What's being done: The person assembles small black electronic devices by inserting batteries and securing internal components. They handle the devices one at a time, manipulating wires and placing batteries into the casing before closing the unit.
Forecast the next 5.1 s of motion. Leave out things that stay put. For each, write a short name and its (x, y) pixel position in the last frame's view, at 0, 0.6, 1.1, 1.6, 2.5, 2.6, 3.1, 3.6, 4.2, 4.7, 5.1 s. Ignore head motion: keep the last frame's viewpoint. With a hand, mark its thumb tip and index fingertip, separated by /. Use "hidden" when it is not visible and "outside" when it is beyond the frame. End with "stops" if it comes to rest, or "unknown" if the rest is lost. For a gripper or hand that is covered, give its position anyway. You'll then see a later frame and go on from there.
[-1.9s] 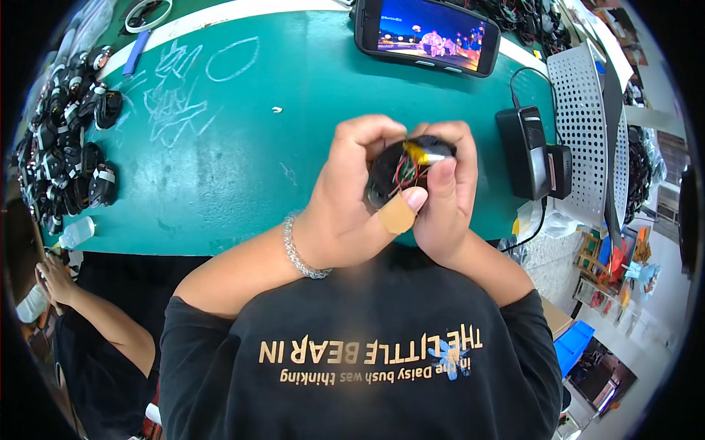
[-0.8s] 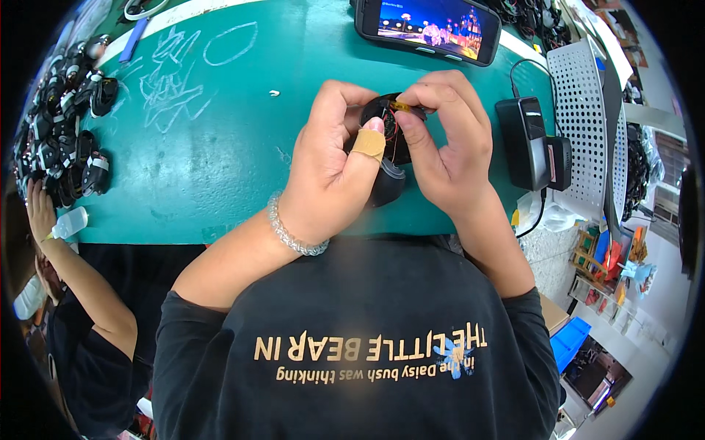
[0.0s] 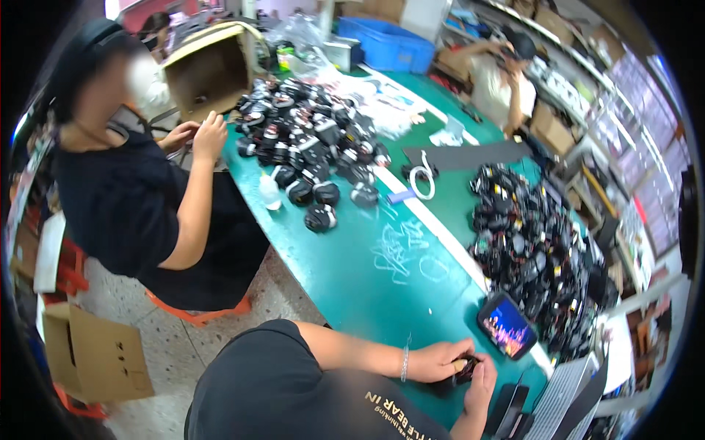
black wired device casing: (459, 371) (460, 370) (459, 365) (456, 366) (599, 377) (592, 372) hidden hidden hidden hidden hidden
long black foam adhesive sheet: (589, 398) (589, 398) (589, 398) (589, 398) (589, 398) (589, 398) (590, 410) (583, 412) (576, 417) (576, 418) (590, 415)
left hand: (466, 364)/(470, 356) (464, 361)/(468, 354) (462, 354)/(466, 346) (450, 353)/(457, 339) (457, 359)/(462, 347) (457, 357)/(462, 344) (453, 364)/(460, 350) (451, 367)/(460, 356) (447, 367)/(457, 360) (448, 370)/(454, 365) (447, 371)/(452, 367)
right hand: (478, 362)/(471, 360) (478, 361)/(471, 358) (476, 359)/(476, 350) (462, 360)/(466, 349) (603, 378)/(603, 382) (595, 374)/(595, 379) (566, 400)/(585, 396) (592, 416)/(592, 416) (585, 424)/(591, 423) outside outside

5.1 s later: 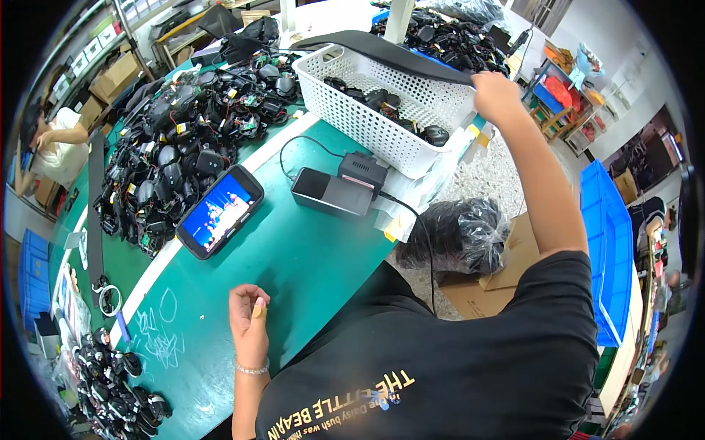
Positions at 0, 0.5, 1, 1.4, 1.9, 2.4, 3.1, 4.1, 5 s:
long black foam adhesive sheet: (391, 55) (403, 80) stops
black wired device casing: hidden hidden hidden (137, 213) (154, 193) (130, 174) (105, 226) (232, 285) (212, 291)
small silver battery with yellow tape: hidden hidden hidden hidden hidden hidden hidden (264, 233) (236, 247)
left hand: (262, 299)/(258, 290) (264, 299)/(259, 290) (270, 293)/(265, 289) (260, 295)/(255, 290) (164, 192)/(145, 192) (112, 176)/(116, 167) (78, 241)/(84, 218) (253, 289)/(239, 273) (227, 287)/(229, 278)
right hand: (482, 88)/(479, 86) (465, 144)/(469, 108) (316, 256)/(284, 229) (265, 278)/(237, 252) (265, 246)/(262, 240) (267, 245)/(267, 241) (267, 248)/(260, 239) (244, 258)/(236, 253) (238, 285)/(233, 276)

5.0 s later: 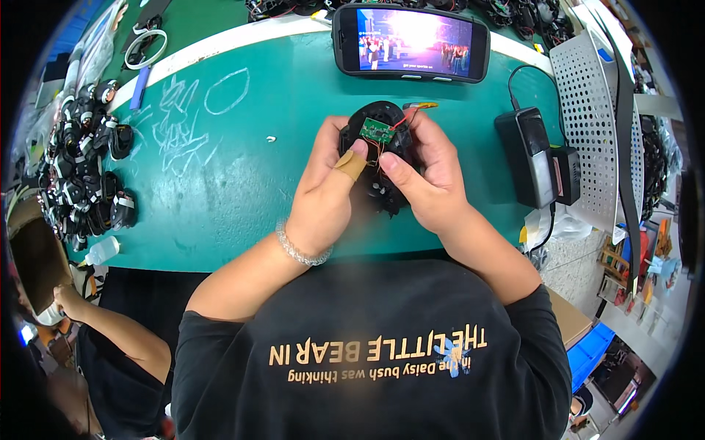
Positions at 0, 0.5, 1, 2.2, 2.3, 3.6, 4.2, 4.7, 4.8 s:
black wired device casing: (379, 148) (377, 144) (385, 155) (403, 159) (405, 160) (418, 228) (419, 208) (407, 196) (409, 196)
small silver battery with yellow tape: (424, 106) hidden hidden (460, 144) (462, 145) hidden (451, 158) (428, 138) (429, 136)
left hand: (362, 137)/(368, 125) (388, 160)/(365, 124) (395, 176)/(382, 137) (393, 196)/(377, 112) (388, 195)/(375, 111) (419, 212)/(428, 208) (408, 197)/(429, 164) (392, 184)/(395, 126) (395, 186)/(395, 122)
right hand: (384, 152)/(380, 129) (387, 156)/(392, 141) (403, 147)/(405, 127) (420, 136)/(428, 122) (421, 137)/(429, 123) (426, 194)/(422, 181) (453, 164)/(425, 156) (423, 150)/(427, 132) (423, 146)/(431, 130)

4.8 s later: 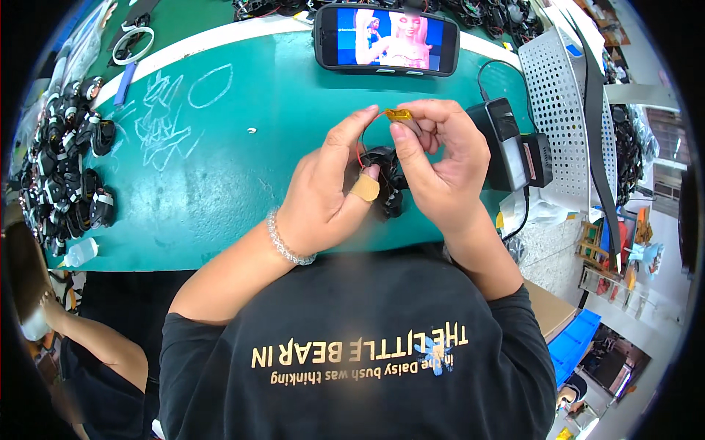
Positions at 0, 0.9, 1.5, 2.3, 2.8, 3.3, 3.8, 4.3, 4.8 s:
long black foam adhesive sheet: (595, 121) (595, 121) (589, 140) (596, 172) (593, 161) (593, 160) (589, 134) (594, 132) (588, 111)
black wired device casing: (386, 178) (382, 168) (379, 161) stops
small silver battery with yellow tape: (402, 119) (312, 144) (316, 136) (316, 126) (316, 129) (312, 132) (341, 133) (339, 128) (330, 120)
small black foam pad: hidden hidden hidden hidden hidden hidden hidden (610, 220) (599, 179)
left hand: (371, 170)/(370, 107) (321, 144)/(318, 120) (325, 144)/(324, 138) (319, 134)/(323, 125) (322, 135)/(323, 126) (321, 140)/(321, 129) (343, 143)/(340, 138) (344, 139)/(339, 133) (335, 131)/(330, 119)
right hand: (397, 129)/(404, 113) (362, 165)/(355, 148) (610, 248)/(612, 239) (610, 255)/(626, 243) (581, 242)/(595, 230) (586, 232)/(595, 220) (604, 227)/(600, 224) (617, 224)/(611, 217) (603, 203)/(604, 182)

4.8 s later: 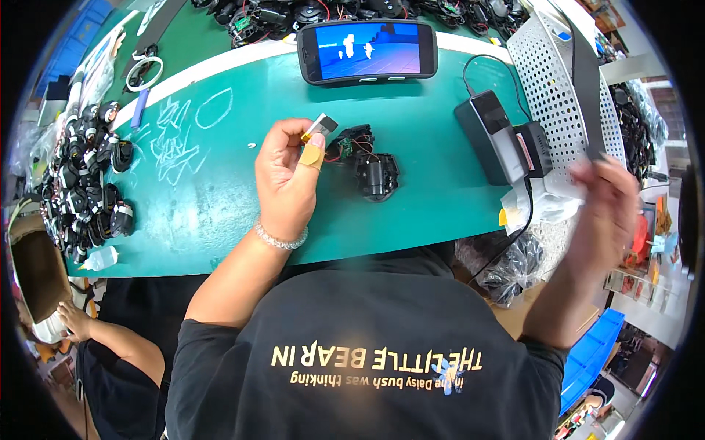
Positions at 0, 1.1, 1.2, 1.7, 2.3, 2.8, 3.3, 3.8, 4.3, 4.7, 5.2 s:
small silver battery with yellow tape: (319, 129) (341, 145) (340, 144) (335, 150) (317, 160) (322, 138) (321, 136) (329, 131) (344, 145) (349, 150) (341, 157)
small black foam pad: (596, 156) (335, 118) (335, 117) (364, 111) (336, 152) (340, 138) (358, 136) (345, 119) (332, 104) (340, 118) (349, 129)
left hand: (324, 138)/(320, 128) (340, 160)/(333, 142) (340, 160)/(332, 141) (336, 160)/(330, 134) (328, 162)/(325, 143) (328, 150)/(317, 123) (328, 148)/(317, 119) (332, 149)/(327, 132) (341, 168)/(337, 147) (343, 167)/(344, 162) (340, 175)/(342, 170)
right hand: (603, 183)/(602, 158) (341, 146)/(349, 127) (340, 145)/(344, 126) (366, 123)/(374, 113) (348, 151)/(341, 129) (340, 148)/(334, 123) (354, 144)/(365, 128) (346, 158)/(349, 124) (336, 154)/(350, 93) (345, 154)/(353, 98) (349, 158)/(360, 110)

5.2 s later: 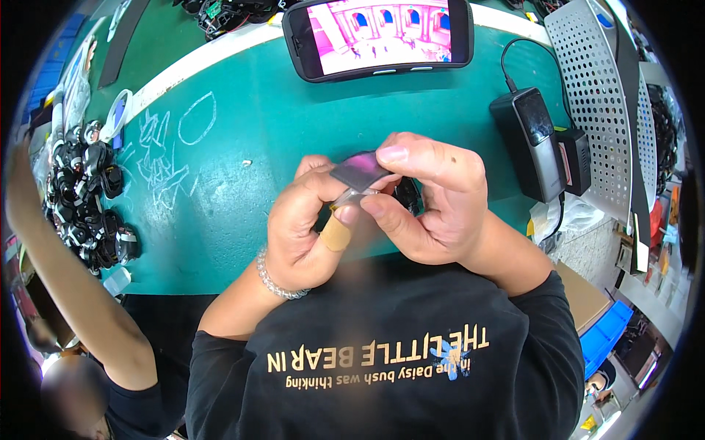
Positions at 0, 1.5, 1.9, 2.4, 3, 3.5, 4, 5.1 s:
small silver battery with yellow tape: (352, 197) (326, 192) (338, 190) (348, 195) (355, 195) (357, 201) (358, 201) (353, 190)
small black foam pad: (361, 170) (376, 176) (384, 183) (366, 202) (367, 204) (371, 207) (372, 206) (356, 198)
left hand: (352, 209)/(354, 201) (337, 200)/(339, 191) (345, 201)/(342, 191) (365, 209)/(348, 193) (370, 210)/(352, 194) (370, 215)/(350, 195) (366, 213)/(355, 192) (352, 203)/(351, 181)
right hand: (363, 201)/(375, 154) (380, 197)/(395, 171) (365, 206)/(376, 191) (356, 209)/(366, 193) (357, 212)/(368, 196) (356, 213)/(371, 196) (354, 212)/(375, 197) (362, 199)/(361, 184)

